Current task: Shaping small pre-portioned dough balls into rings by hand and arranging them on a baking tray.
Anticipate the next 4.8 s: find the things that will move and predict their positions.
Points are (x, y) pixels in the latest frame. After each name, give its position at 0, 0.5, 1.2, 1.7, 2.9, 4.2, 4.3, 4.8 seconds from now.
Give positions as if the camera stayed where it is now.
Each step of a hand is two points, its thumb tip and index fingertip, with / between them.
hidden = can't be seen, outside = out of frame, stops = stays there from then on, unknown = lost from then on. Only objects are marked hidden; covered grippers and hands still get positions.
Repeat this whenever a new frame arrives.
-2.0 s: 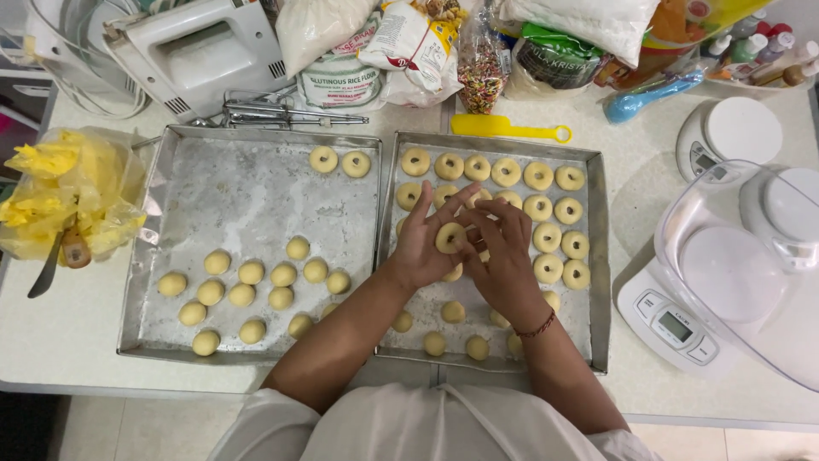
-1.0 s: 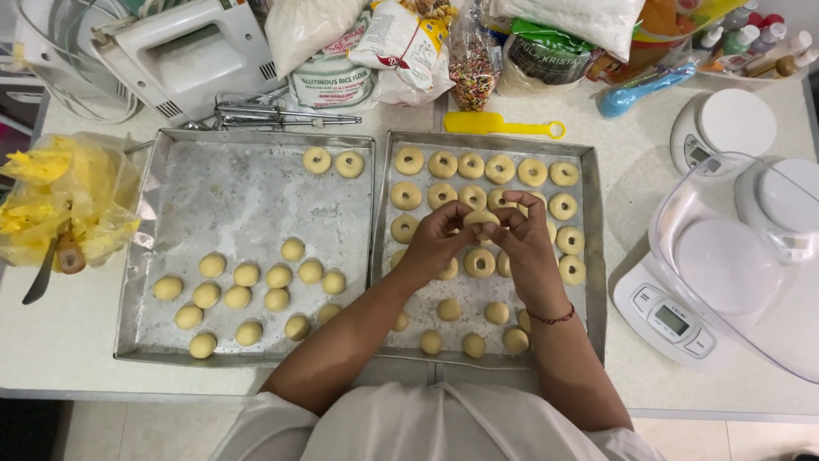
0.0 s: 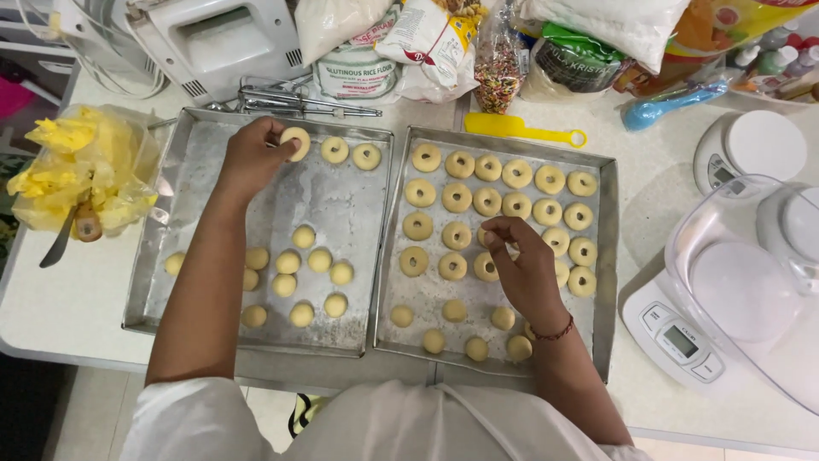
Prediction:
pale round dough piece: (303, 237) (303, 237) (303, 237) (303, 241) (450, 240) (437, 233) stops
left hand: (295, 143)/(289, 135) (301, 148)/(298, 142) (304, 240)/(308, 219) (303, 255)/(304, 228) (423, 177)/(495, 187) (391, 172)/(472, 162) stops
right hand: (490, 233)/(484, 225) (485, 237)/(477, 231) (474, 242)/(469, 236) (477, 240)/(473, 236) (440, 260)/(458, 222) (427, 301)/(444, 217) (429, 311)/(446, 218) (427, 312)/(449, 220)

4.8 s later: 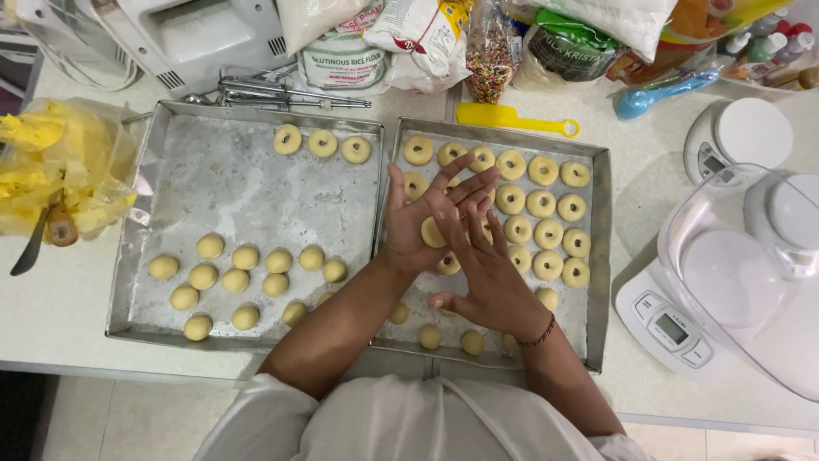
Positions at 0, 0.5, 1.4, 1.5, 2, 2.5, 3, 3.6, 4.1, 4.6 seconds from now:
left hand: (385, 167)/(471, 152) (385, 167)/(466, 150) (382, 168)/(465, 149) (383, 166)/(465, 148) (379, 166)/(465, 147) (380, 166)/(462, 147) (386, 166)/(466, 149) (391, 165)/(471, 149) (400, 166)/(479, 158) (414, 163)/(490, 168)
right hand: (425, 309)/(445, 215) (422, 299)/(446, 213) (421, 308)/(441, 216) (419, 303)/(437, 215) (446, 259)/(449, 230) (440, 260)/(439, 232) (431, 270)/(435, 235) (433, 273)/(440, 242) (436, 261)/(450, 234) (456, 240)/(452, 234)

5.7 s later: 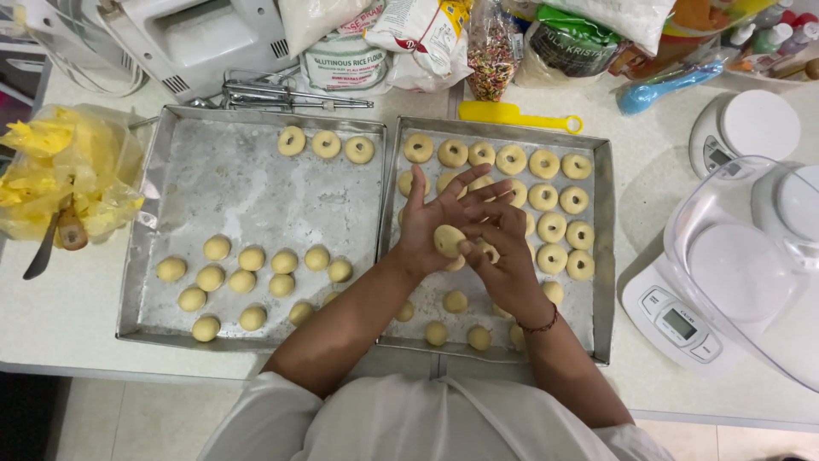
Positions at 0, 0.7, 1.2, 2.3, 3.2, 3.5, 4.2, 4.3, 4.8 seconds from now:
pale round dough piece: (449, 241) (448, 232) (453, 238) (458, 238) (510, 212) (500, 211) (300, 166) (261, 149) (258, 137)
left hand: (411, 165)/(488, 165) (400, 164)/(482, 155) (422, 164)/(511, 175) (420, 167)/(492, 167) (502, 216)/(503, 218) (501, 216)/(500, 213) (306, 178)/(295, 157) (265, 154)/(253, 136) (249, 133)/(244, 121)
right hand: (464, 237)/(457, 231) (460, 238)/(454, 232) (461, 251)/(454, 243) (460, 240)/(465, 220) (512, 215)/(527, 194) (517, 211)/(521, 198) (520, 211)/(511, 205) (519, 210)/(510, 206) (515, 213)/(505, 209)

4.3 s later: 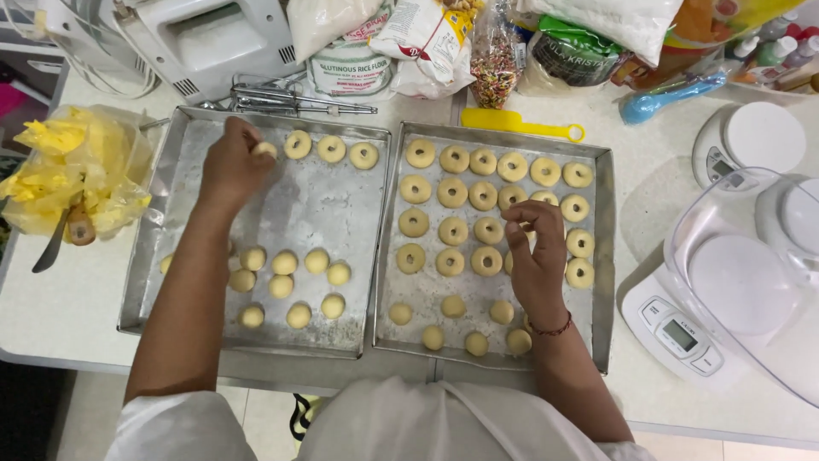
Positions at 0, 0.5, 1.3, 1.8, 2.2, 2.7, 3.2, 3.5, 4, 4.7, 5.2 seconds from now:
left hand: (268, 157)/(257, 140) (254, 137)/(249, 125) (325, 187)/(319, 163) (428, 209)/(421, 230) (427, 213)/(417, 237) (452, 249)/(436, 231) (432, 213)/(417, 245) (421, 210)/(427, 208) (369, 210)/(364, 193) (329, 285)/(322, 251) (315, 287)/(321, 254)
right hand: (516, 217)/(506, 213) (511, 220)/(501, 216) (479, 232)/(484, 242) (487, 242)/(495, 248) (478, 241)/(483, 247) (473, 236)/(478, 251) (475, 237)/(483, 255) (474, 241)/(479, 254) (466, 243)/(475, 249) (466, 253)/(473, 248) (465, 250)/(472, 251)

